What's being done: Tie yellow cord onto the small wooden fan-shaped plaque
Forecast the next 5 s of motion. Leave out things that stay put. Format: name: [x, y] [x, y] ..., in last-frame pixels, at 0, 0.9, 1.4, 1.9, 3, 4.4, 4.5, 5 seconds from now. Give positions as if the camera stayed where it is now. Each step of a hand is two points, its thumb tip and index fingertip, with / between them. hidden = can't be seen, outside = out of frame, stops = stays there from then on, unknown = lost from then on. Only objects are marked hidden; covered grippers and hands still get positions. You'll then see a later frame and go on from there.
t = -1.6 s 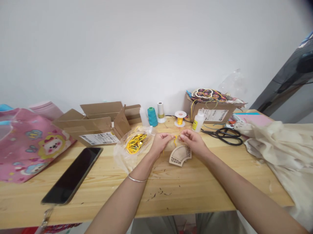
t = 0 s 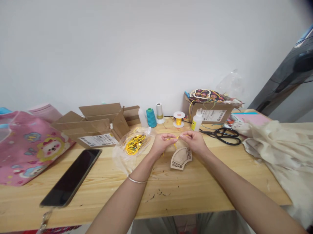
right hand: [180, 135]/[180, 138] [191, 128]/[189, 128] [177, 137]/[175, 138] [178, 137]/[176, 141] [182, 137]/[183, 142] [177, 135]/[179, 138] [177, 135]/[178, 138] [180, 131]/[184, 139]

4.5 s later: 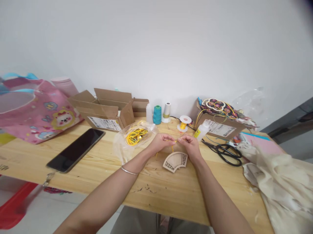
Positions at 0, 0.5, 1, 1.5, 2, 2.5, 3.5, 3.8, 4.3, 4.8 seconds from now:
left hand: [176, 143]/[175, 142] [176, 144]/[176, 144] [174, 143]/[174, 142] [172, 139]/[171, 139] [175, 143]/[175, 143] [175, 142]/[174, 143] [172, 140]/[170, 147] [172, 139]/[170, 146] [173, 139]/[174, 143] [173, 139]/[173, 139]
right hand: [178, 139]/[179, 142] [182, 136]/[183, 145] [182, 135]/[184, 145] [176, 139]/[173, 140] [178, 136]/[178, 142] [175, 138]/[175, 143] [173, 141]/[171, 143] [174, 141]/[173, 140] [175, 141]/[174, 144] [174, 141]/[174, 144]

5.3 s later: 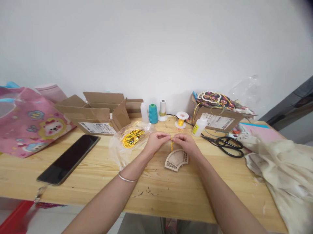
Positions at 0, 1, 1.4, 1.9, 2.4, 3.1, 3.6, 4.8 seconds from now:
left hand: [171, 137]/[171, 136] [171, 137]/[171, 130] [171, 137]/[171, 129] [171, 137]/[170, 131] [174, 139]/[173, 135] stops

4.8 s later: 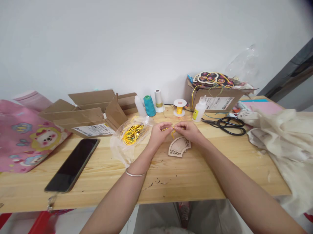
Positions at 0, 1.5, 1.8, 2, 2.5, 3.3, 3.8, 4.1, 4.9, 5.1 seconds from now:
right hand: [175, 128]/[173, 129] [178, 121]/[178, 122] [178, 121]/[178, 122] [178, 122]/[178, 123] [178, 122]/[178, 123] [185, 116]/[183, 118] [176, 123]/[174, 122] [176, 123]/[174, 125] stops

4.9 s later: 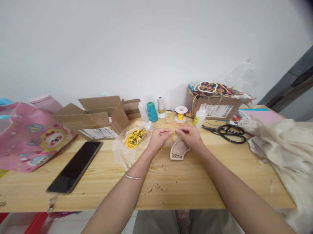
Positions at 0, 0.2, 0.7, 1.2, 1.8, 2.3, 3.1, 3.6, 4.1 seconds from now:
left hand: [173, 133]/[173, 132] [174, 133]/[173, 133] [171, 132]/[170, 131] [171, 132]/[171, 131] [166, 127]/[165, 124] [170, 131]/[172, 122] [175, 135]/[175, 130] [174, 134]/[174, 133] [172, 134]/[173, 132]
right hand: [176, 130]/[175, 132] [177, 130]/[177, 132] [190, 120]/[188, 125] [175, 131]/[173, 129] [177, 129]/[176, 131] [179, 128]/[178, 130] [175, 133]/[171, 133] [176, 131]/[175, 131] [177, 129]/[177, 130]

